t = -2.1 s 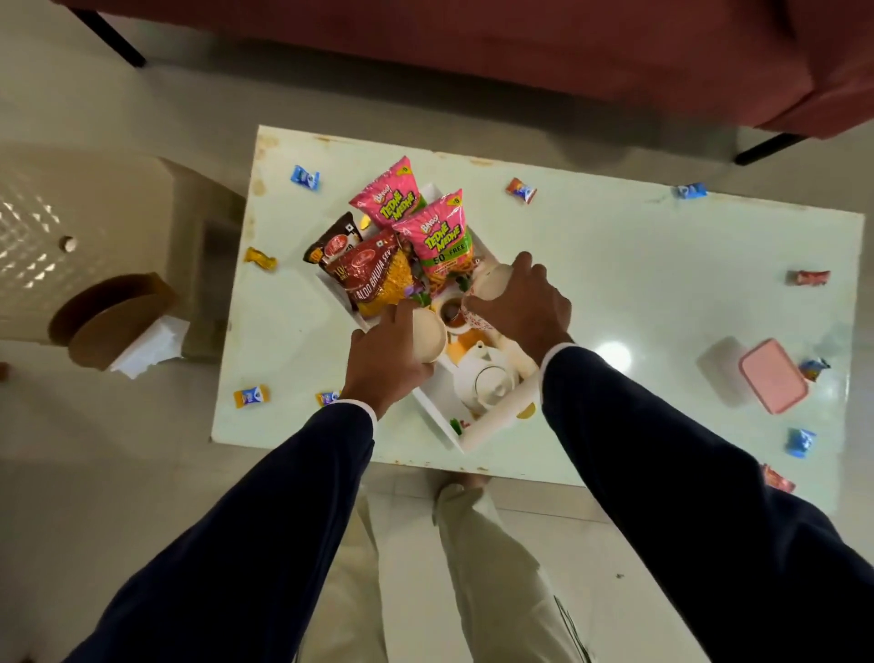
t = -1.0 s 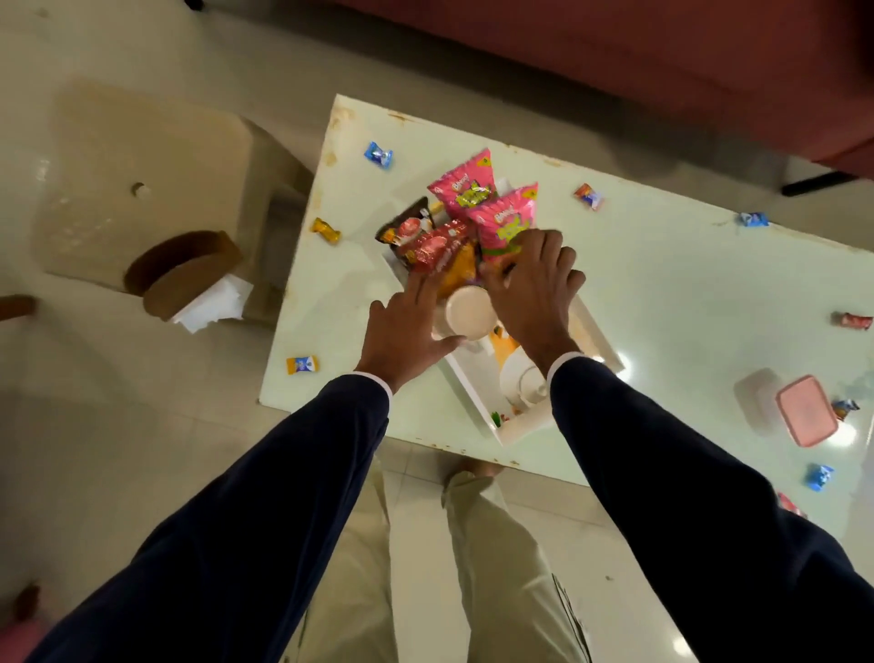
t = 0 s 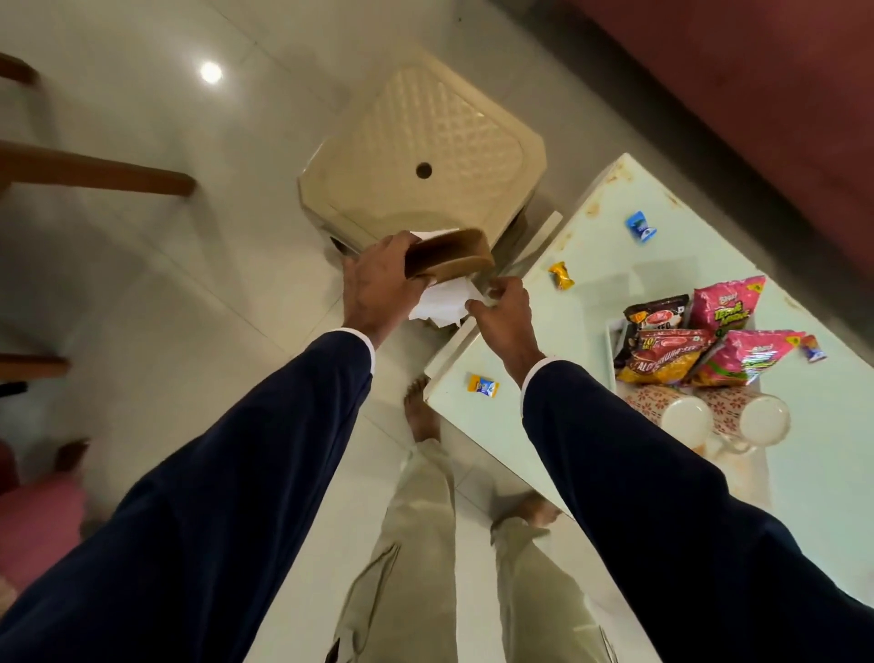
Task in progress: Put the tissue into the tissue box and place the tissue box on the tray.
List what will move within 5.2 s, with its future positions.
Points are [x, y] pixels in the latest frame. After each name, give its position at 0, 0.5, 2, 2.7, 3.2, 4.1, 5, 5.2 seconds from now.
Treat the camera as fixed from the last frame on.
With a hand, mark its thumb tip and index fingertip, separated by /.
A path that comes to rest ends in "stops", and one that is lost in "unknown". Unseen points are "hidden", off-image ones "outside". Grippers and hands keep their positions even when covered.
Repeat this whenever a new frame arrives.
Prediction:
brown woven tissue holder: [448, 254] [354, 236] outside hidden hidden hidden hidden hidden
stack of white tissues: [445, 301] [428, 272] outside hidden hidden hidden hidden hidden
left hand: [432, 276]/[418, 248] [350, 263]/[319, 252] outside unknown
right hand: [467, 304]/[489, 285] [434, 279]/[476, 279] outside unknown

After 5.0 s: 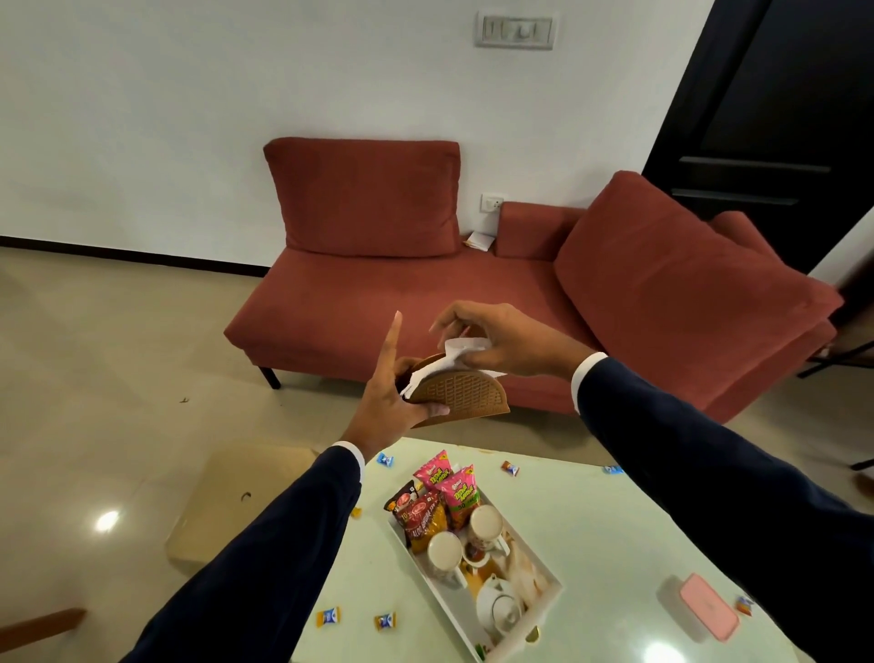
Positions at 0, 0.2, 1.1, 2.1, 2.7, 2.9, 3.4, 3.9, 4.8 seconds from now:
brown woven tissue holder: [459, 392] [460, 392] [456, 392] [455, 386] [454, 390] [456, 408] [457, 431] [461, 431] [467, 440]
stack of white tissues: [452, 360] [458, 355] [458, 349] [461, 353] [453, 356] [450, 372] [467, 396] [457, 332] [457, 400]
single white tissue: hidden hidden hidden [481, 324] [569, 535] stops
left hand: [446, 410]/[401, 318] [445, 411]/[407, 324] [447, 406]/[414, 324] [446, 397]/[426, 345] [442, 402]/[430, 357] [441, 417]/[436, 374] [442, 439]/[439, 393] [454, 447]/[431, 375] [455, 456]/[430, 367]
right hand: [455, 360]/[437, 332] [463, 353]/[447, 330] [502, 326]/[478, 310] [474, 321]/[463, 305] [453, 346]/[454, 341] [461, 388]/[442, 341] [471, 393]/[477, 385] [477, 340]/[486, 335] [468, 408]/[458, 386]

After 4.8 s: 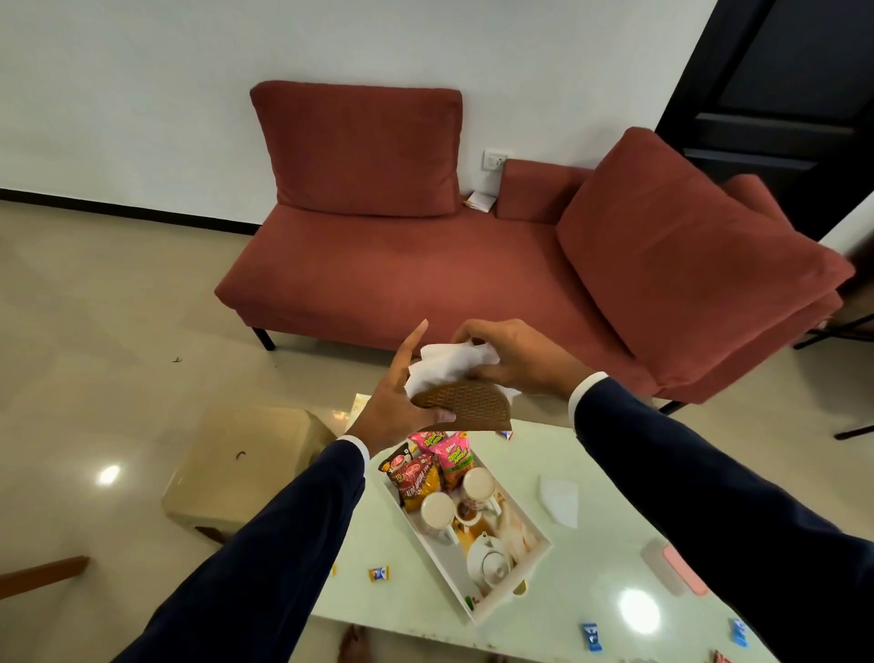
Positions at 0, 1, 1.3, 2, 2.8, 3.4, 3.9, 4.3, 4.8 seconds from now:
brown woven tissue holder: [463, 406] [494, 440] [500, 466] [504, 498] [526, 514] [525, 514] [504, 513] [495, 511] [491, 546]
stack of white tissues: [453, 365] [490, 410] [496, 439] [501, 469] [472, 484] [484, 483] [483, 482] [490, 487] [495, 528]
single white tissue: [560, 500] [560, 500] [560, 500] [573, 446] [493, 488] [507, 499] [493, 490] hidden hidden
left hand: [450, 421]/[426, 330] [489, 449]/[464, 386] [500, 472]/[470, 431] [504, 502]/[471, 459] [501, 511]/[476, 479] [504, 510]/[477, 459] [501, 517]/[474, 464] [495, 515]/[468, 462] [497, 548]/[486, 510]
right hand: [465, 373]/[456, 350] [581, 451]/[576, 449] [556, 513]/[565, 502] [573, 450]/[574, 444] [503, 488]/[486, 484] [517, 480]/[505, 468] [505, 482]/[501, 467] [496, 499]/[495, 461] [507, 545]/[492, 514]

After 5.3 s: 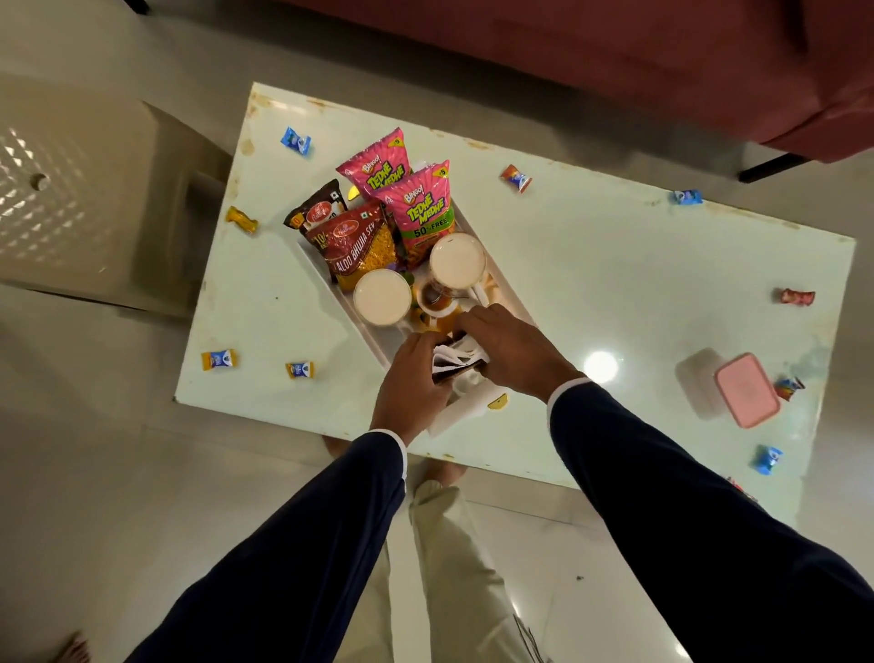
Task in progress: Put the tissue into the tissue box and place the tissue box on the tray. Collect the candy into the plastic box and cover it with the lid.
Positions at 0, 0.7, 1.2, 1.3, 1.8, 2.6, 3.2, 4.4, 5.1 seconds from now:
brown woven tissue holder: [457, 361] [468, 354] [482, 342] [479, 341] [578, 321] stops
stack of white tissues: [459, 354] [477, 358] [491, 350] [492, 354] [608, 331] stops
white serving tray: [425, 299] [425, 299] [425, 299] [425, 299] [425, 299] [421, 299] [494, 310] [521, 306] [521, 306]
pink plastic lid: [747, 390] [747, 390] [747, 390] [747, 390] [747, 390] [747, 390] [747, 390] [747, 390] [728, 382]
left hand: [454, 377]/[449, 346] [458, 381]/[455, 349] [471, 371]/[465, 344] [464, 370]/[456, 340] [332, 231]/[326, 204] [368, 189]/[367, 206] [400, 262]/[398, 264] [531, 345]/[543, 320] [688, 408]/[699, 365]
right hand: [483, 363]/[459, 332] [514, 367]/[490, 328] [515, 362]/[515, 327] [516, 371]/[531, 340] [509, 384]/[525, 403] [499, 374]/[503, 384] [608, 347]/[605, 360] [677, 396]/[674, 385] [719, 417]/[758, 383]

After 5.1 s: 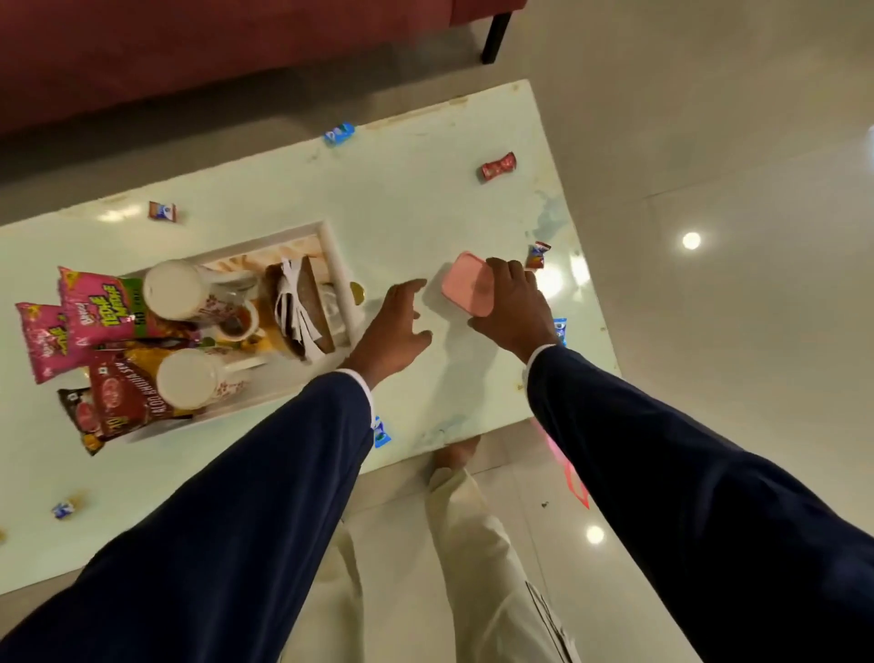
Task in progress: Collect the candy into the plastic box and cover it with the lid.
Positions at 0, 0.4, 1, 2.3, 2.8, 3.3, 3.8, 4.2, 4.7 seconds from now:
pink plastic lid: [471, 284] [469, 305] [497, 298] stops
clear plastic box: [464, 288] [450, 308] [428, 310] [433, 324] stops
left hand: [430, 336]/[424, 288] [438, 271]/[458, 272] [387, 267]/[431, 280] [364, 419]/[384, 401] [199, 468]/[204, 446] [12, 576]/outside outside outside outside
right hand: [472, 324]/[491, 271] [446, 331]/[477, 298] [507, 319]/[504, 313] [481, 401]/[475, 396] [250, 438]/[243, 436] [37, 536]/[22, 521] [62, 516]/[44, 508] outside outside

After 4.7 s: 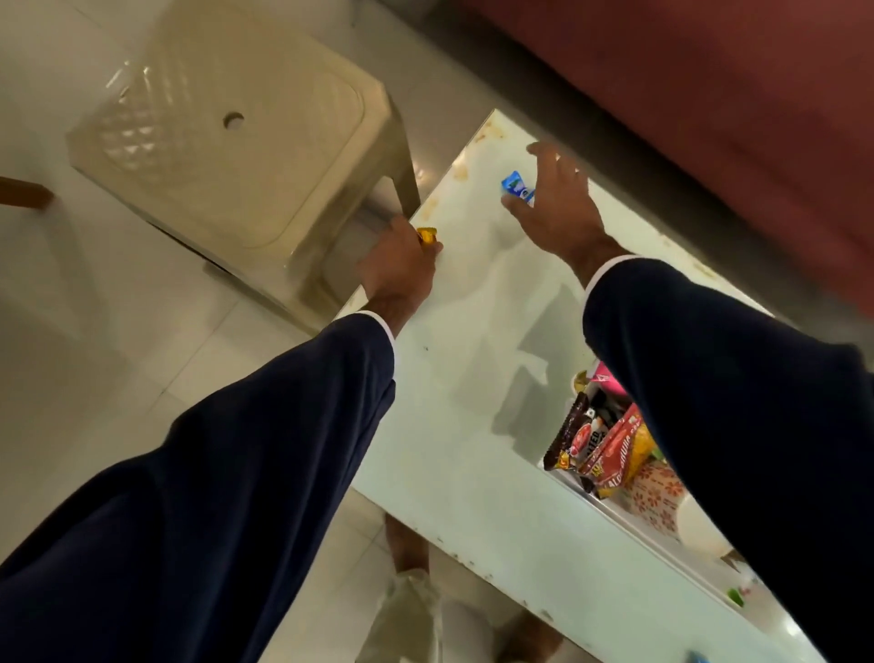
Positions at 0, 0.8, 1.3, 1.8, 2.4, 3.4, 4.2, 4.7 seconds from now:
yellow and blue candy: [412, 327] [482, 345] [853, 551] outside hidden hidden hidden hidden
yellow and blue candy: hidden [605, 354] outside hidden hidden hidden hidden hidden
gold wrapped candy: [426, 235] hidden hidden hidden outside stops
blue wrapped candy: [518, 187] [583, 326] outside outside [850, 641] stops
left hand: [435, 239]/[405, 234] [488, 315]/[491, 329] outside outside outside [811, 631]/[857, 661] [741, 356]/[769, 314] [728, 340]/[732, 319]
right hand: [510, 196]/[532, 154] [584, 322]/[585, 315] outside outside outside outside outside outside

